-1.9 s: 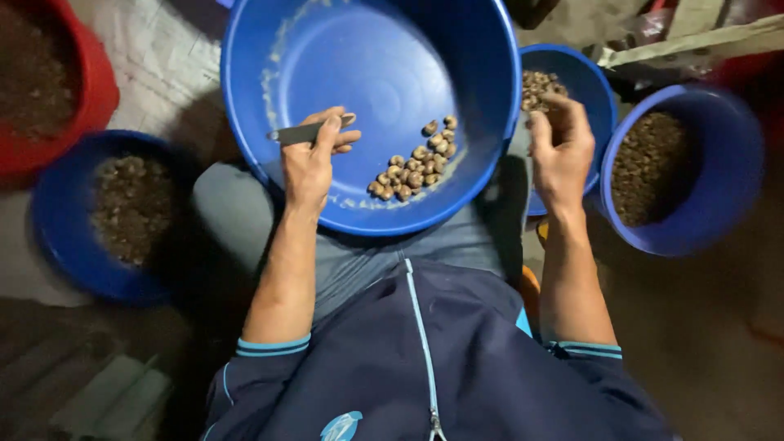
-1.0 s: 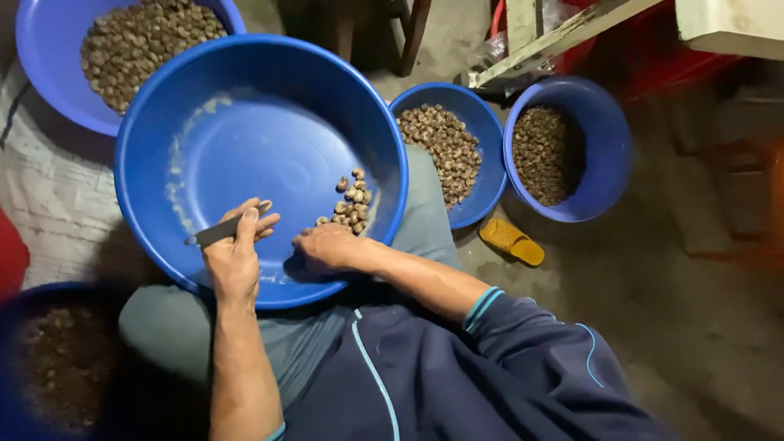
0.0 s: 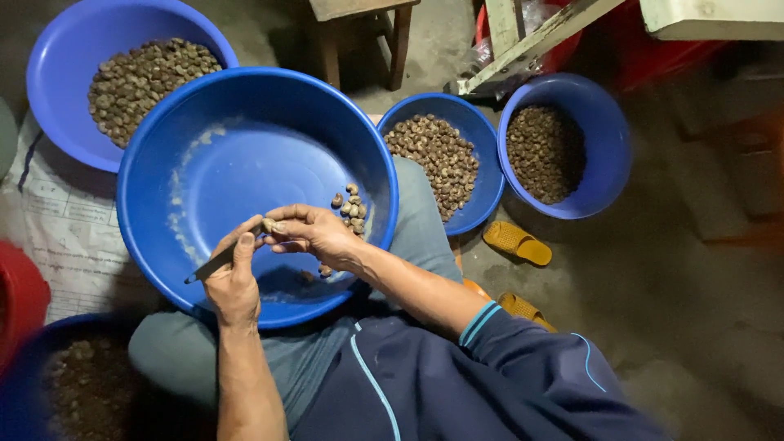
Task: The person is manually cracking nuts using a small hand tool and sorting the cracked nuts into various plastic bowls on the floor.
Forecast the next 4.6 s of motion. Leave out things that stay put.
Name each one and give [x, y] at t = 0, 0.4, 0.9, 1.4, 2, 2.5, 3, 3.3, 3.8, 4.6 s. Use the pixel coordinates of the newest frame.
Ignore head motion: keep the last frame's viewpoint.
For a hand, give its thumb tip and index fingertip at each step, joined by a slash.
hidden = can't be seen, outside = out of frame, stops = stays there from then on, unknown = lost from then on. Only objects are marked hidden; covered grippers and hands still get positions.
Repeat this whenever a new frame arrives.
brown cashew nut: [268, 225] [267, 226] [377, 152] hidden hidden hidden hidden hidden hidden hidden
left hand: [247, 235]/[250, 223] [256, 238]/[259, 229] [226, 240]/[232, 232] [236, 235]/[242, 228] [244, 230]/[248, 224] [253, 231]/[255, 221] [246, 232]/[248, 222] [250, 232]/[253, 224] [243, 234]/[247, 226] [246, 238]/[250, 229]
right hand: [278, 226]/[270, 215] [274, 231]/[270, 216] [375, 157]/[377, 142] [322, 214]/[319, 209] [296, 243]/[299, 234] [275, 223]/[266, 218] stops

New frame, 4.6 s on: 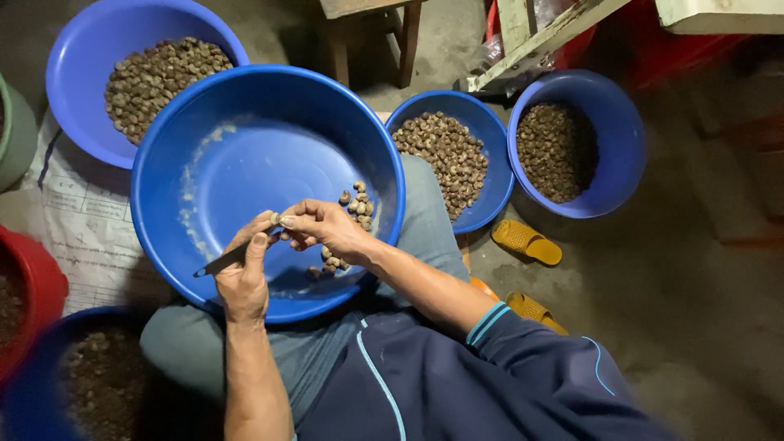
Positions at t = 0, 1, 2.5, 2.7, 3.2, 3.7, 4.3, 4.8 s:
brown cashew nut: [277, 219] [330, 175] hidden hidden hidden hidden hidden hidden
right hand: [286, 220]/[284, 219] [337, 181]/[339, 169] [305, 267]/[306, 269] [310, 275]/[309, 274] [334, 278]/[332, 273] [299, 232]/[289, 223] [291, 231]/[283, 219] [286, 229]/[282, 218]

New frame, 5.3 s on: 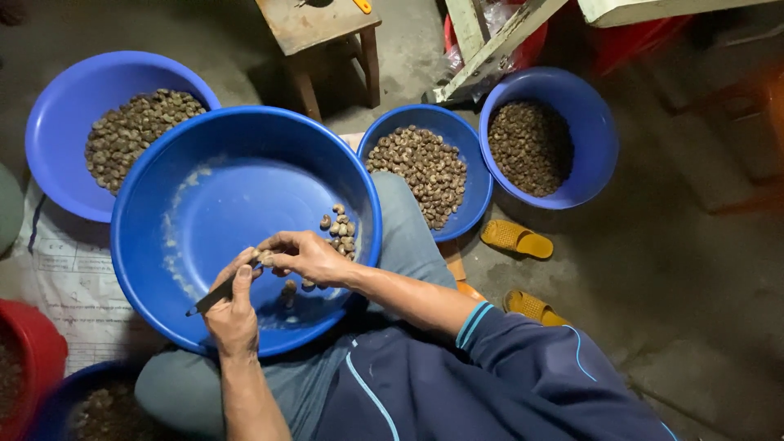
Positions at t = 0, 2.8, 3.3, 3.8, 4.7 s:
small dark metal knife: [222, 290] hidden hidden hidden [277, 317]
right hand: [264, 261]/[261, 250] [478, 186]/[481, 182] [473, 171]/[469, 156] [329, 267]/[331, 266] [324, 271]/[326, 276]

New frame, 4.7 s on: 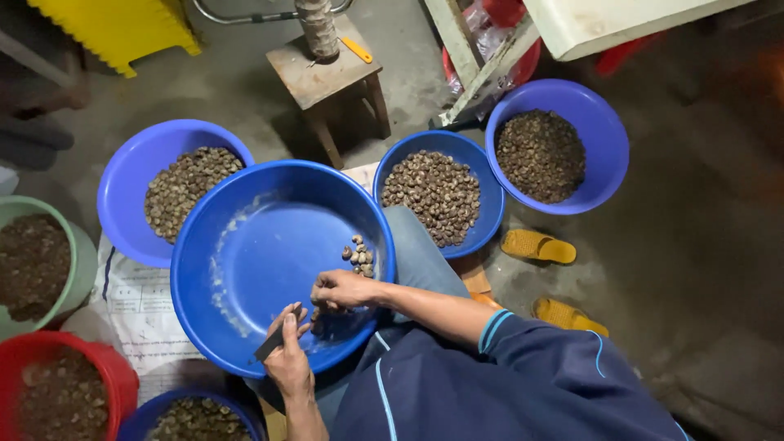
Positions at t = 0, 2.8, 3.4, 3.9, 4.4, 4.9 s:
small dark metal knife: [274, 341] hidden hidden [306, 308] [286, 342] [287, 344]
right hand: [316, 296]/[320, 300] [334, 278]/[339, 273] [340, 281]/[342, 271] [378, 256]/[369, 253] [411, 210]/[411, 193] [353, 288]/[358, 285]

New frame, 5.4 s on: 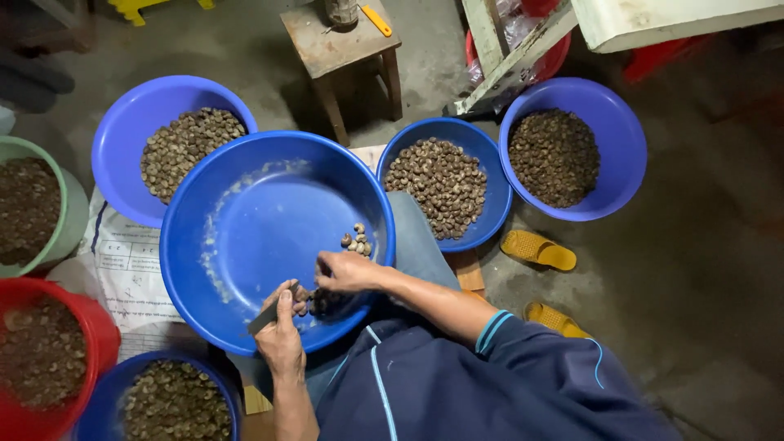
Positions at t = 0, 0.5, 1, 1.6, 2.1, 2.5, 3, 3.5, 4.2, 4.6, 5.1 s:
brown cashew nut: hidden hidden hidden hidden hidden hidden hidden hidden [299, 273] [299, 273] [315, 259]
right hand: [320, 281]/[325, 273] [311, 271]/[311, 265] [310, 274]/[307, 268] [401, 193]/[404, 184] [333, 257]/[333, 238] [332, 285]/[337, 284] [333, 283]/[339, 281] [330, 280]/[323, 272] [305, 280]/[296, 271] [308, 279]/[298, 270] [318, 261]/[312, 252]

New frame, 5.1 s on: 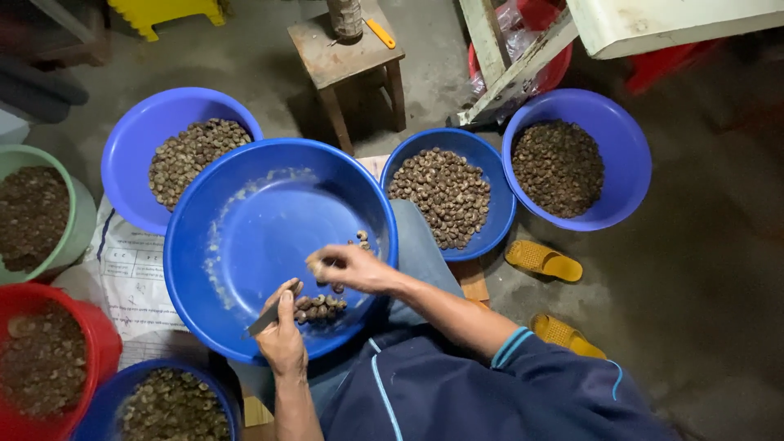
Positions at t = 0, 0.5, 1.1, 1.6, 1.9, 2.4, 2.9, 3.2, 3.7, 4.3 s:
small dark metal knife: [271, 315] [272, 309] [267, 312] [266, 312] [268, 312] [267, 311] [254, 324] [251, 326] [258, 317] [262, 320]
left hand: [287, 295]/[289, 283] [290, 292]/[294, 282] [285, 295]/[288, 284] [284, 294]/[287, 284] [288, 293]/[290, 281] [287, 288]/[289, 279] [270, 300]/[272, 292] [266, 303]/[266, 294] [273, 298]/[274, 288] [275, 298]/[276, 288]
right hand: [319, 268]/[313, 259] [383, 207]/[382, 189] [329, 295]/[335, 294] [338, 294]/[343, 291] [313, 282]/[312, 280] [305, 277]/[304, 272] [374, 204]/[374, 200] [348, 216]/[348, 209] [320, 272]/[315, 270] [298, 289]/[290, 279]

